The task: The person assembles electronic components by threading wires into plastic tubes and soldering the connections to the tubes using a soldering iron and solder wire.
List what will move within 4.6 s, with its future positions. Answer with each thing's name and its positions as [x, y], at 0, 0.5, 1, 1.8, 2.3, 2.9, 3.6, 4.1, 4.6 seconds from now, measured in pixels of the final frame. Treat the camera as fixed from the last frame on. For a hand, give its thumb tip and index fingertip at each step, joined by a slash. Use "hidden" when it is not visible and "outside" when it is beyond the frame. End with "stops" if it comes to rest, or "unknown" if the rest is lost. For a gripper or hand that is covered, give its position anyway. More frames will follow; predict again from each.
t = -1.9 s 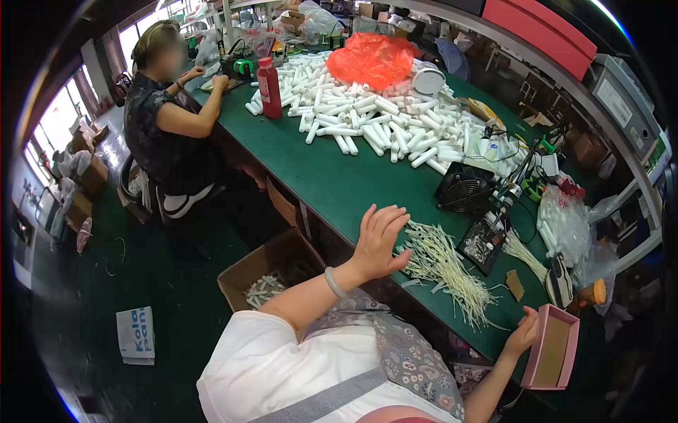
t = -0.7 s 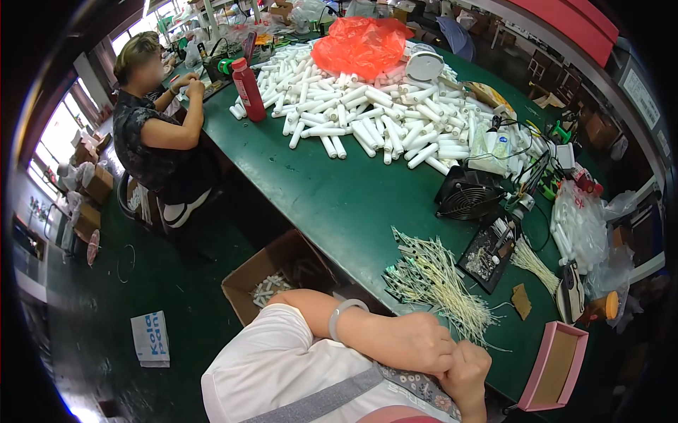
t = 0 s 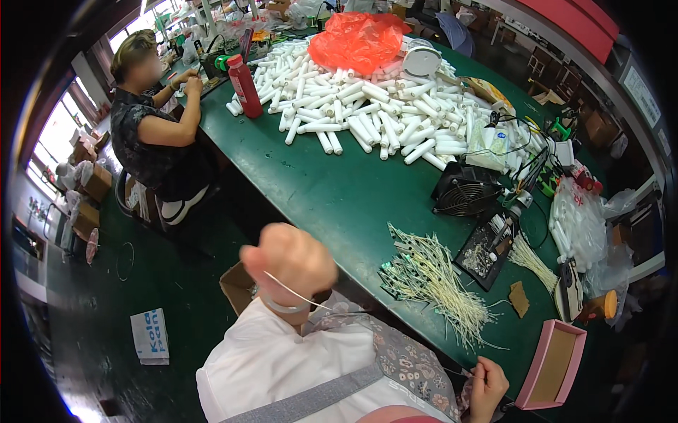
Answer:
thin silver solder wire: [302, 295] [250, 298] [262, 305] [343, 341] [285, 319] hidden hidden hidden [518, 284]
left hand: [232, 251]/[268, 276] [166, 248]/[202, 267] [175, 253]/[207, 269] [217, 258]/[225, 256] [226, 296]/[240, 280] [367, 330]/[358, 317] [400, 343]/[393, 324] [415, 310]/[413, 294] [434, 241]/[435, 234]
right hand: [480, 367]/[481, 361] [479, 388]/[482, 383] [519, 406]/[517, 408] outside/[565, 410] [578, 299]/[582, 281] [447, 369]/[457, 352] [446, 387]/[464, 347] [453, 364]/[456, 366] [517, 287]/[518, 284]

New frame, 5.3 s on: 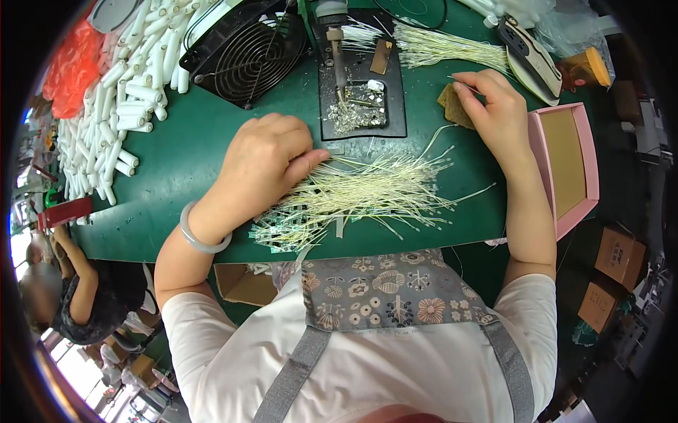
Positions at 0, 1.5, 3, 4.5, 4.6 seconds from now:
thin silver solder wire: [466, 86] [477, 97] hidden hidden [405, 188]
white plastic tube: hidden hidden [421, 156] [404, 164] [402, 166]
cream wire lead with small circuit board: hidden hidden [334, 156] [339, 177] [344, 175]
left hand: [315, 158]/[302, 150] [222, 78]/[205, 81] [325, 156]/[327, 138] [350, 197]/[350, 181] [350, 189]/[348, 173]
right hand: [460, 87]/[461, 78] [476, 104]/[473, 93] [409, 170]/[407, 150] [378, 176]/[379, 167] [381, 179]/[376, 166]

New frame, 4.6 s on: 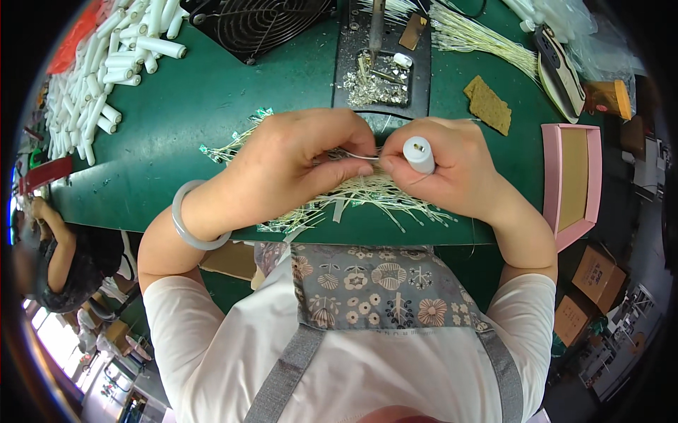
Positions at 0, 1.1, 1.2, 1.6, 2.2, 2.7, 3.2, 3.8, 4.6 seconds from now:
thin silver solder wire: [420, 180] [403, 196] [403, 198] [404, 199] [404, 202] [419, 204] [427, 185] [418, 194] [439, 131]
white plastic tube: [420, 155] [393, 164] [394, 166] [391, 168] [392, 169] [397, 171] [408, 153] [402, 156] [383, 138]
cream wire lead with small circuit board: [354, 155] [371, 177] [372, 179] [367, 180] [365, 176] [366, 169] [375, 162] [376, 162] [367, 130]
left hand: [358, 171]/[358, 154] [364, 167]/[357, 151] [363, 169]/[358, 154] [359, 173]/[356, 159] [362, 172]/[360, 159] [361, 169]/[358, 156] [359, 164]/[357, 149] [360, 148]/[352, 136] [353, 108]/[343, 108]
right hand: [394, 165]/[392, 151] [378, 175]/[386, 142] [378, 175]/[386, 143] [376, 177]/[385, 147] [379, 180]/[388, 150] [391, 194]/[379, 137] [393, 175]/[403, 125] [385, 170]/[414, 158] [451, 137]/[436, 127]

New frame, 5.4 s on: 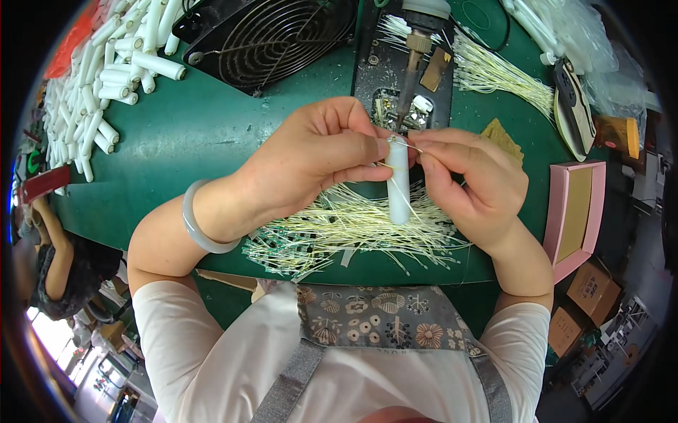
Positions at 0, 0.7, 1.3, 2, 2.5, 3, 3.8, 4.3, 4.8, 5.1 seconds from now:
thin silver solder wire: [416, 148] [415, 141] [424, 138] [429, 212] [416, 191] [418, 175] [423, 156] [425, 145] stops
white plastic tube: [398, 180] [400, 176] [396, 181] [397, 204] [404, 212] [401, 208] [400, 184] [400, 174] stops
cream wire lead with small circuit board: [386, 167] [385, 158] [384, 168] [388, 197] [395, 196] [377, 200] [382, 178] [381, 166] stops
left hand: [380, 142]/[373, 141] [379, 134]/[368, 132] [380, 143]/[370, 144] [374, 179]/[361, 175] [386, 200]/[384, 187] [372, 174]/[365, 173] [378, 151]/[370, 152] [382, 139]/[370, 140] unknown
right hand: [421, 156]/[424, 147] [419, 147]/[428, 135] [428, 153]/[436, 142] [407, 205]/[415, 196] [408, 199]/[415, 187] [426, 187]/[432, 176] [427, 162]/[430, 154] [430, 150]/[431, 145] stops

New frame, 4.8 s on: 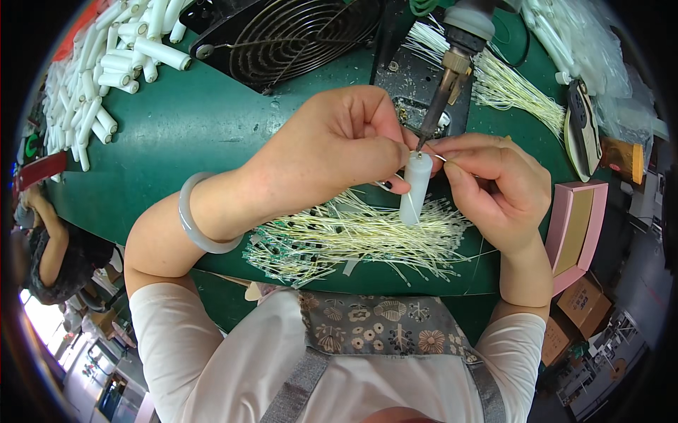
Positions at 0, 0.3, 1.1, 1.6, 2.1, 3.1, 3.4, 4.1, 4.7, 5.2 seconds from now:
thin silver solder wire: [441, 159] [441, 158] [459, 244] [436, 285] [437, 291] [431, 189] [434, 171] [436, 160] [436, 155] [462, 167]
white plastic tube: [414, 188] [415, 188] [398, 216] [406, 252] [399, 269] [411, 226] [413, 210] [411, 195] [413, 191] [407, 204]
cream wire lead with small circuit board: [395, 178] [396, 177] [379, 211] [378, 261] [369, 279] [384, 207] [389, 189] [389, 175] [389, 170] [385, 187]
right hand: [444, 163]/[450, 157] [446, 163]/[449, 158] [422, 233]/[470, 232] [400, 272]/[454, 270] [394, 282]/[446, 283] [441, 199]/[445, 193] [441, 181]/[442, 176] [439, 168]/[446, 163] [441, 165]/[446, 160] [463, 178]/[476, 171]

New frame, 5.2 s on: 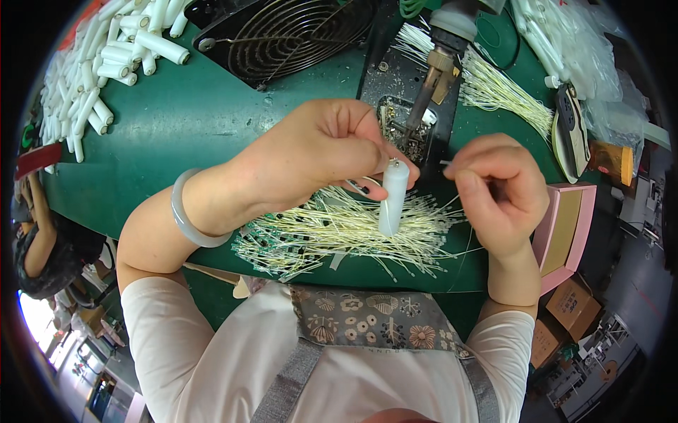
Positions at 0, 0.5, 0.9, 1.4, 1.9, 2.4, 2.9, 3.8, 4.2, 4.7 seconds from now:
thin silver solder wire: [447, 163] [438, 257] [429, 277] [428, 284] [430, 281] [425, 272] [422, 265] [420, 250] [419, 253] [419, 246]
white plastic tube: [393, 198] [401, 242] [403, 265] [400, 273] [405, 249] [398, 239] [395, 229] [388, 208] stops
cream wire lead with small circuit board: [372, 181] [379, 243] [379, 274] [375, 282] [380, 266] [380, 263] [363, 252] [348, 221] [347, 223] [350, 213]
left hand: [384, 159]/[366, 158] [372, 212]/[360, 208] [375, 245]/[364, 245] [374, 253]/[364, 249] [391, 239]/[383, 220] [373, 249]/[378, 234] [356, 225]/[358, 205] [357, 192]/[352, 189] [361, 182]/[351, 188] [367, 177]/[362, 181]
right hand: [448, 173]/[461, 167] [403, 255]/[460, 251] [395, 272]/[452, 271] [396, 277]/[452, 278] [399, 273]/[456, 276] [395, 262]/[447, 269] [393, 252]/[442, 259] [389, 235]/[431, 244] [388, 236]/[428, 246] [390, 233]/[429, 239]

